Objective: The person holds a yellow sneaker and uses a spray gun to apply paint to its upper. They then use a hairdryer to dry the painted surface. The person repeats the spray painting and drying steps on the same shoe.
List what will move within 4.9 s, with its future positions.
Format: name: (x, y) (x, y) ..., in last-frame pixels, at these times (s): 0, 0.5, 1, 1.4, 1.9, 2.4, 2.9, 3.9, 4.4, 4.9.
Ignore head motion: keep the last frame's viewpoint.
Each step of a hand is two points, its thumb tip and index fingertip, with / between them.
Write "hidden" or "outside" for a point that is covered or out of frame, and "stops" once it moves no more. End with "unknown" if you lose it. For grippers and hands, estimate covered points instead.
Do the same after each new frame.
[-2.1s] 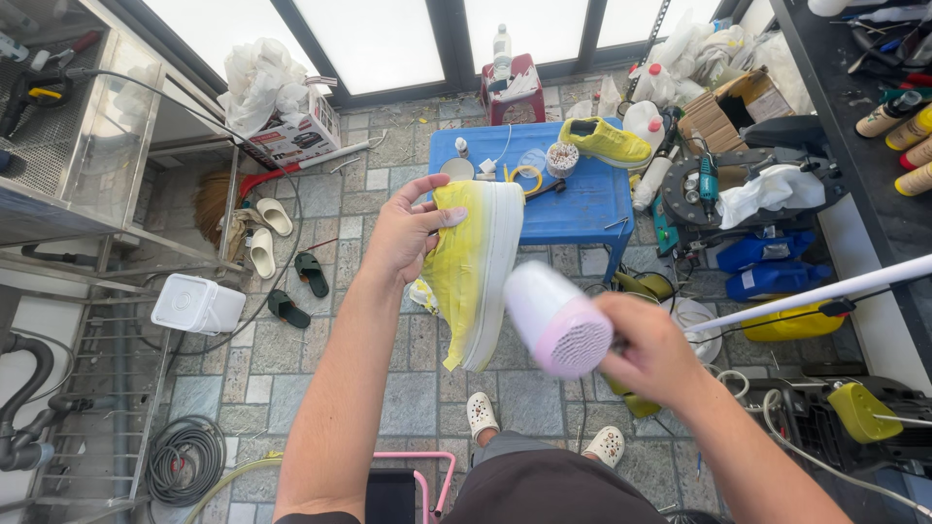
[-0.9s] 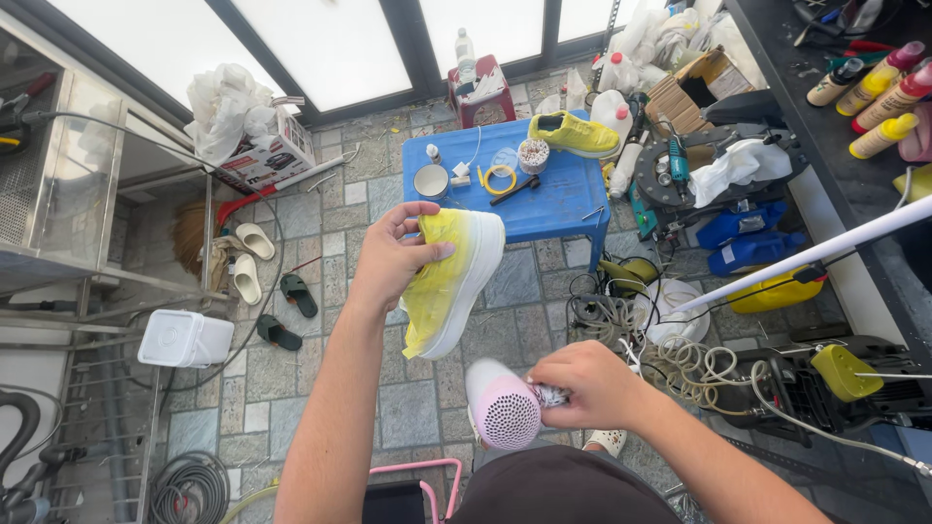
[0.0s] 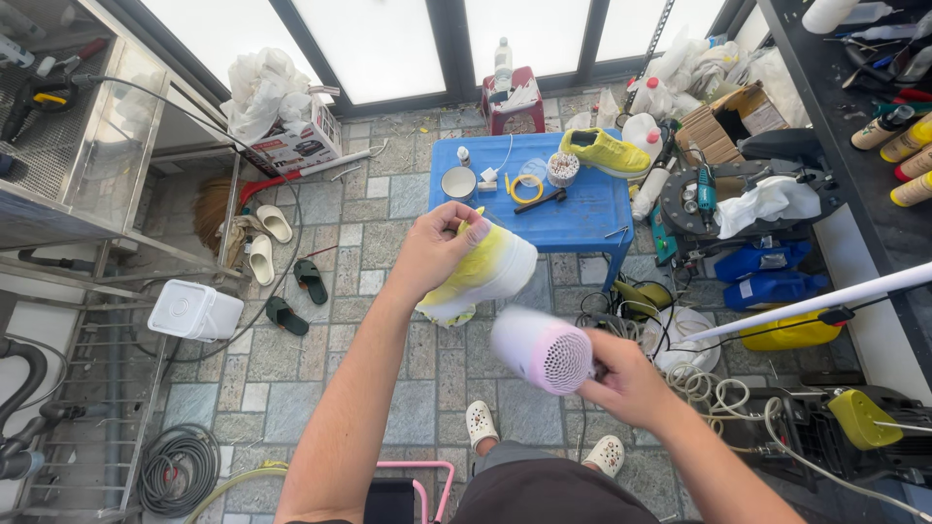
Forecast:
yellow sneaker with white sole: (481, 272) (479, 261) (506, 270) (512, 272) (516, 268) (488, 281) (479, 318) (465, 325) (469, 314) (470, 311)
pink and white hairdryer: (543, 351) (607, 288) (659, 256) (594, 324) (593, 332) (625, 311) (687, 269) (657, 272) (616, 313) (567, 364)
left hand: (491, 226)/(481, 222) (453, 289)/(481, 248) (433, 321)/(453, 284) (443, 323)/(455, 288) (453, 317)/(457, 281) (469, 318)/(470, 276) (383, 368)/(394, 340) (363, 375)/(367, 345) (373, 367)/(380, 336) (386, 362)/(394, 329)
right hand: (568, 378)/(564, 348) (617, 323)/(603, 315) (644, 285)/(660, 267) (602, 362)/(596, 353) (598, 371)/(595, 355) (624, 354)/(626, 336) (688, 309)/(676, 301) (674, 308)/(659, 299) (623, 355)/(634, 332) (576, 403)/(577, 380)

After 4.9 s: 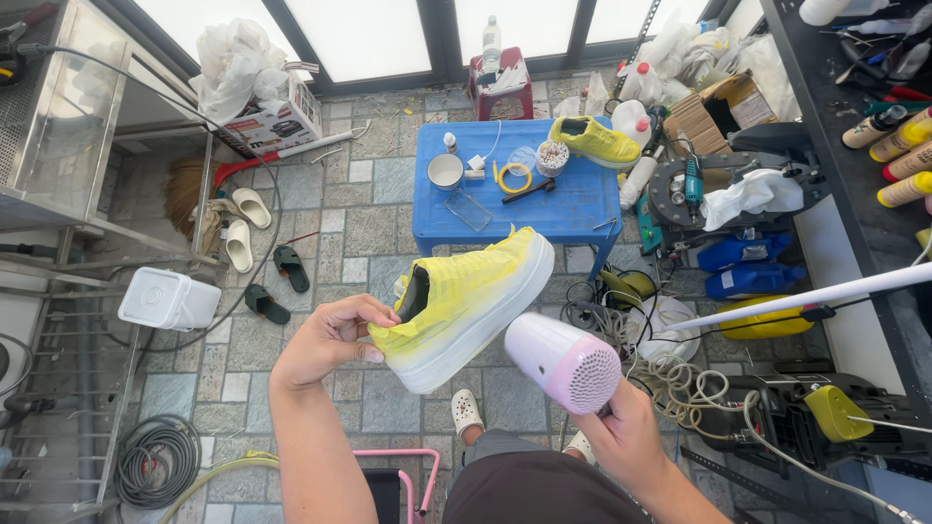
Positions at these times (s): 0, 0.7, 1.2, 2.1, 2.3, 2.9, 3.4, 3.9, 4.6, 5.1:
yellow sneaker with white sole: (465, 307) (471, 307) (479, 297) (494, 277) (484, 289) (490, 276) (520, 285) (505, 279) (485, 261) (465, 241)
pink and white hairdryer: (564, 361) (593, 329) (602, 319) (610, 315) (615, 301) (600, 302) (591, 366) (593, 339) (553, 358) (549, 354)
left hand: (378, 361)/(385, 328) (378, 365)/(381, 332) (393, 361)/(400, 333) (440, 322)/(448, 280) (472, 307)/(472, 265) (482, 285)/(473, 232) (510, 265)/(496, 228) (478, 236)/(466, 214) (444, 218)/(435, 204) (412, 205)/(402, 196)
right hand: (573, 401)/(574, 377) (599, 372)/(600, 351) (605, 358)/(615, 325) (612, 360)/(614, 343) (623, 343)/(620, 331) (616, 346)/(617, 311) (629, 382)/(625, 347) (618, 367)/(617, 334) (594, 370)/(582, 341) (589, 369)/(575, 337)

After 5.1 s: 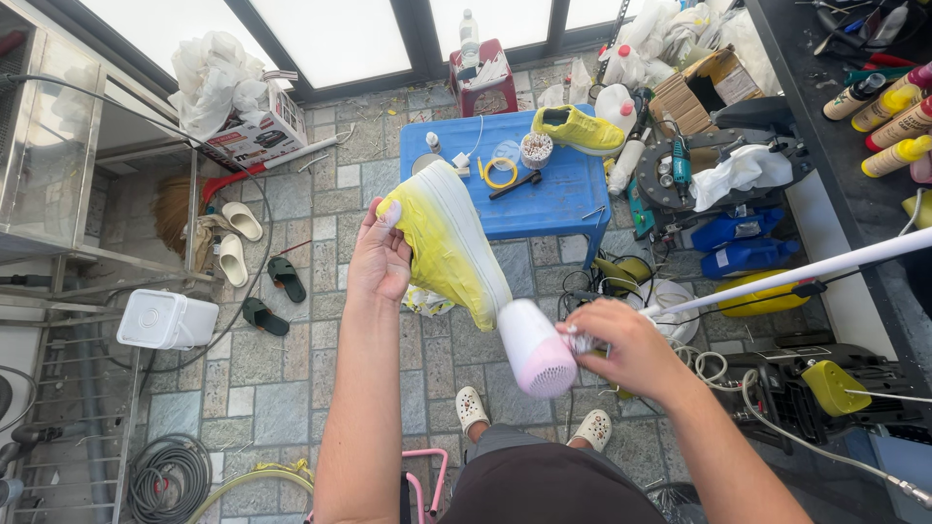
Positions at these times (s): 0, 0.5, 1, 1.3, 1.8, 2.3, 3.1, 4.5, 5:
yellow sneaker with white sole: (447, 242) (440, 240) (446, 250) (444, 263) (413, 289) (439, 284) (468, 290) (373, 305) (360, 305)
pink and white hairdryer: (536, 348) (538, 385) (530, 324) (544, 286) (534, 247) (589, 203) (584, 230) (556, 240) (598, 188)
left hand: (391, 210)/(381, 201) (386, 209)/(375, 199) (424, 229)/(390, 211) (443, 243)/(408, 220) (424, 301)/(409, 272) (364, 339)/(366, 317) (427, 324)/(418, 309) (360, 305)/(355, 310) (346, 308)/(344, 315)
right hand: (577, 360)/(560, 330) (577, 384)/(554, 355) (561, 345)/(552, 316) (572, 314)/(555, 302) (548, 275)/(544, 269) (597, 247)/(594, 227) (596, 273)/(608, 248) (569, 277)/(576, 254) (576, 203)/(600, 196)

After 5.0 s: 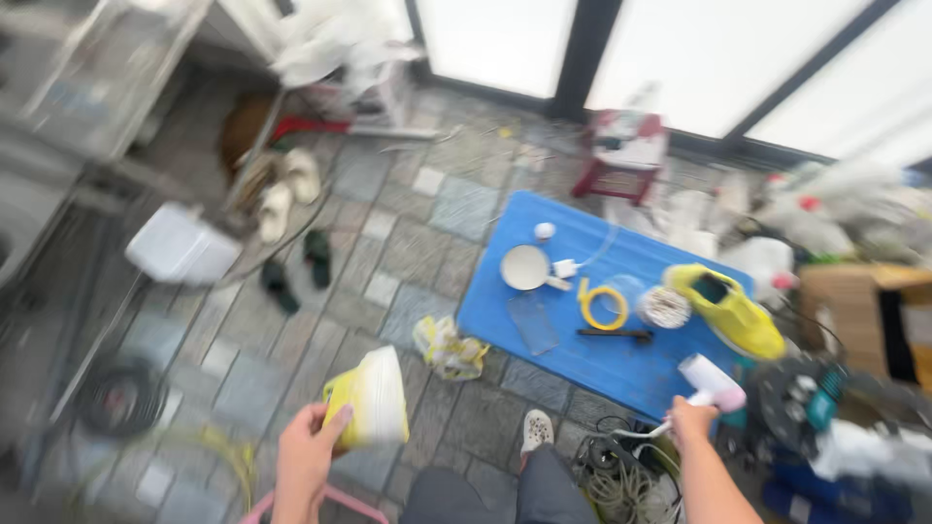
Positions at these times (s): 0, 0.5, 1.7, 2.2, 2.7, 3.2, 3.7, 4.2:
yellow sneaker with white sole: (367, 402) (250, 430) hidden hidden hidden hidden hidden outside
left hand: (348, 404)/(345, 402) (231, 434)/(232, 441) unknown
right hand: (674, 386)/(707, 391) (525, 269)/(541, 258) outside outside outside outside outside outside

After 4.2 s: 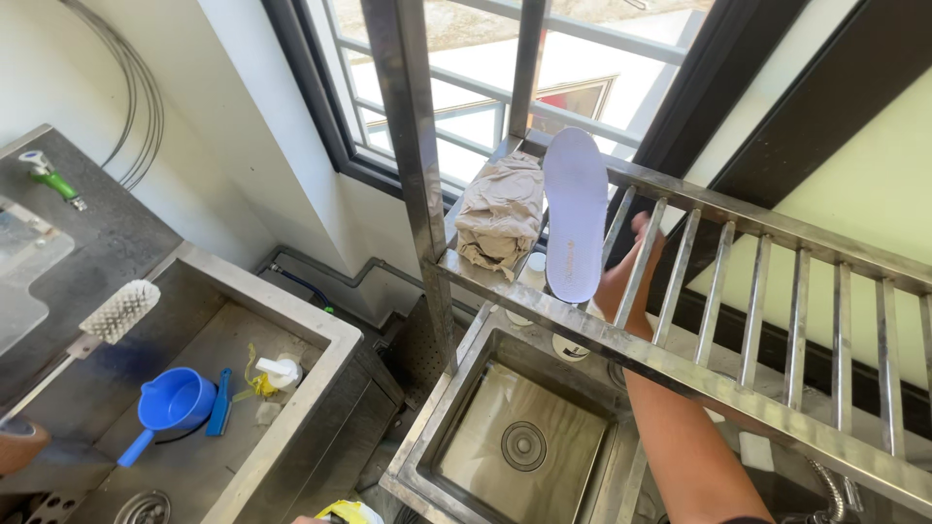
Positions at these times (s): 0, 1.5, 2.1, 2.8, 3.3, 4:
yellow sneaker with white sole: (349, 514) outside outside hidden hidden hidden
dark-framed sliding window: (696, 109) (499, 116) hidden hidden hidden hidden
right hand: (588, 250)/(654, 228) (540, 249)/(540, 235) outside unknown

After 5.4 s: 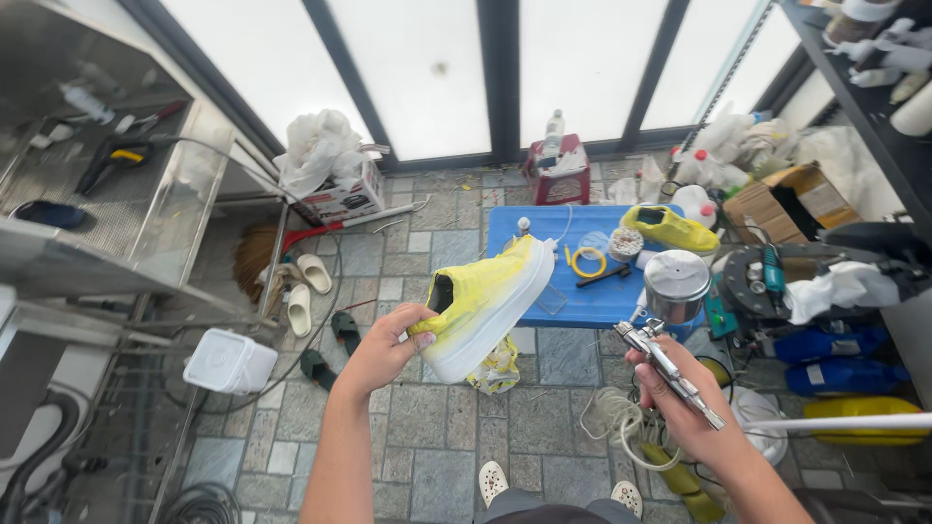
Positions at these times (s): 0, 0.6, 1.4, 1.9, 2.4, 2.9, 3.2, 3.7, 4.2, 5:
yellow sneaker with white sole: (485, 307) (461, 312) (470, 313) (457, 334) (424, 351) (428, 347) (424, 344) (425, 344) (427, 345) (414, 365)
metal spray gun with paint cup: (667, 332) (612, 345) (553, 398) (524, 408) (508, 385) (492, 395) (487, 420) (506, 387) (494, 398) (464, 393)
left hand: (432, 337)/(436, 321) (456, 307)/(455, 296) (462, 308)/(458, 301) (451, 325)/(435, 321) (433, 336)/(411, 340) (430, 328)/(409, 334) (423, 323)/(402, 332) (424, 322)/(402, 329) (427, 320)/(407, 330) (393, 325)/(396, 334)
right hand: (640, 369)/(632, 363) (595, 366)/(608, 351) (551, 420)/(562, 416) (541, 420)/(550, 414) (534, 394)/(544, 382) (528, 417)/(539, 403) (519, 434)/(531, 430) (527, 399)/(544, 399) (525, 419)/(541, 412) (507, 410)/(511, 402)

